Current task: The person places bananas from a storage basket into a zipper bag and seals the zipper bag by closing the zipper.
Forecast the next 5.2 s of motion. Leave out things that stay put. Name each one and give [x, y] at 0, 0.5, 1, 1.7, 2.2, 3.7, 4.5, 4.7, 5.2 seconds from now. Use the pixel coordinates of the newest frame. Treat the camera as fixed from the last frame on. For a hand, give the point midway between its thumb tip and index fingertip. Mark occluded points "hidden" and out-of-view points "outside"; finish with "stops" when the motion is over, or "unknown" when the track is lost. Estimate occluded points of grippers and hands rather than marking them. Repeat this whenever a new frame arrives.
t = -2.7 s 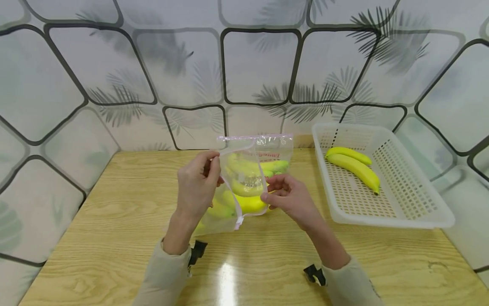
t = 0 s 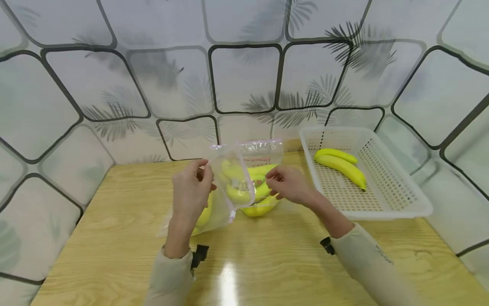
large yellow banana: [344, 167] [337, 164] [338, 167] [340, 171] [344, 137] [253, 182] [249, 182] stops
right hand: [267, 180] [342, 164] [349, 179] [347, 181] [354, 144] [256, 184] stops

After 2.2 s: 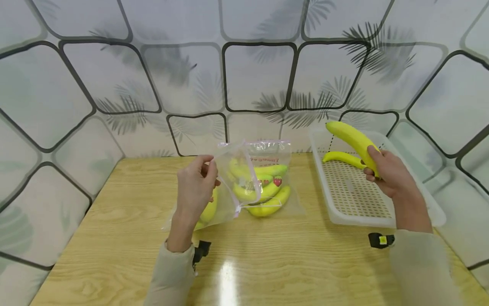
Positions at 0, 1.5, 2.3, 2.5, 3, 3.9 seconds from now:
large yellow banana: [357, 141] [262, 183] [258, 182] [257, 182] [256, 181] [242, 197]
right hand: [366, 148] [265, 184] [265, 180] [265, 180] [263, 182] [260, 185]

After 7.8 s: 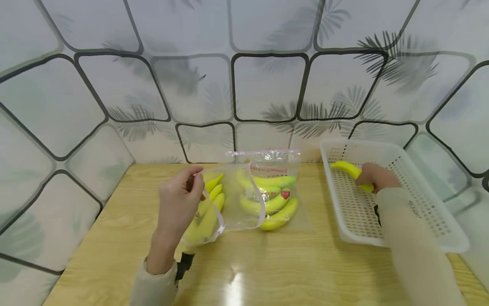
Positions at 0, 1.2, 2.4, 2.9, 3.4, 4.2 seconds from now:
clear zipper bag with pink zipper: [216, 206] [219, 212] [226, 215] stops
slim yellow banana: hidden [282, 202] [265, 210] [262, 212] [258, 214] [230, 222]
left hand: [201, 172] [213, 179] [223, 182] [227, 183] [229, 184] [225, 182]

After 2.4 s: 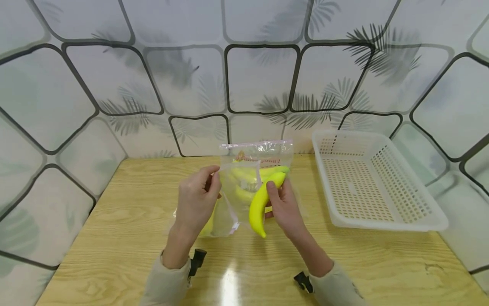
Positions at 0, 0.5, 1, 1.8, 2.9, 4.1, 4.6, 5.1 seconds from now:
clear zipper bag with pink zipper: [223, 204] [225, 205] [226, 207] [226, 205] [200, 169] [217, 194] [220, 194] [215, 195]
slim yellow banana: [261, 198] [258, 200] [254, 203] [227, 210] hidden hidden hidden hidden
left hand: [220, 172] [224, 173] [226, 174] [221, 172] [180, 127] [210, 173] [207, 178] [191, 178]
right hand: [268, 181] [260, 190] [256, 195] [259, 195] [227, 137] [261, 174] [242, 225] [232, 210]

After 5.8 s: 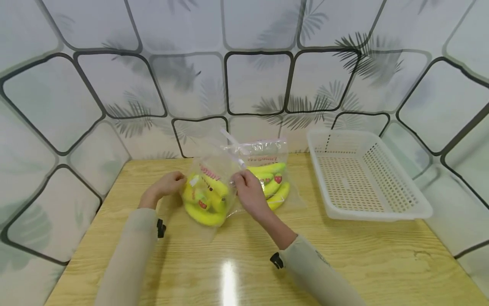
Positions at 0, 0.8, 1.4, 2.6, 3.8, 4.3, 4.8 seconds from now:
clear zipper bag with pink zipper: [212, 182] [237, 183] [247, 185] [254, 185] [259, 190] stops
left hand: [186, 178] [199, 185] [204, 177] [211, 174] [204, 160] [205, 157] [301, 157]
right hand: [233, 178] [268, 164] [284, 162] [304, 160] [313, 155] [313, 157] [305, 160]

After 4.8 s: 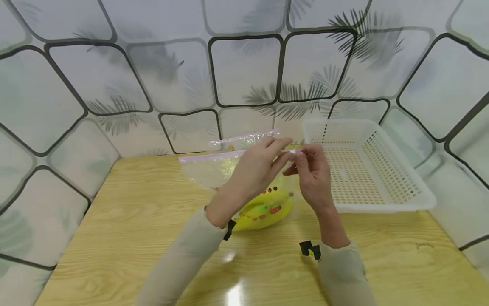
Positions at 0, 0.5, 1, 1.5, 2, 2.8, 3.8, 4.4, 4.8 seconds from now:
clear zipper bag with pink zipper: [246, 189] [246, 191] [247, 191] [252, 192] [257, 193] [254, 195] [257, 196] stops
left hand: [291, 150] [290, 158] [287, 159] [280, 160] [276, 160] [267, 164] [254, 165] [242, 162] [236, 162]
right hand: [297, 153] [293, 155] [295, 156] [290, 156] [287, 155] [274, 163] [284, 160] [287, 159] [288, 159]

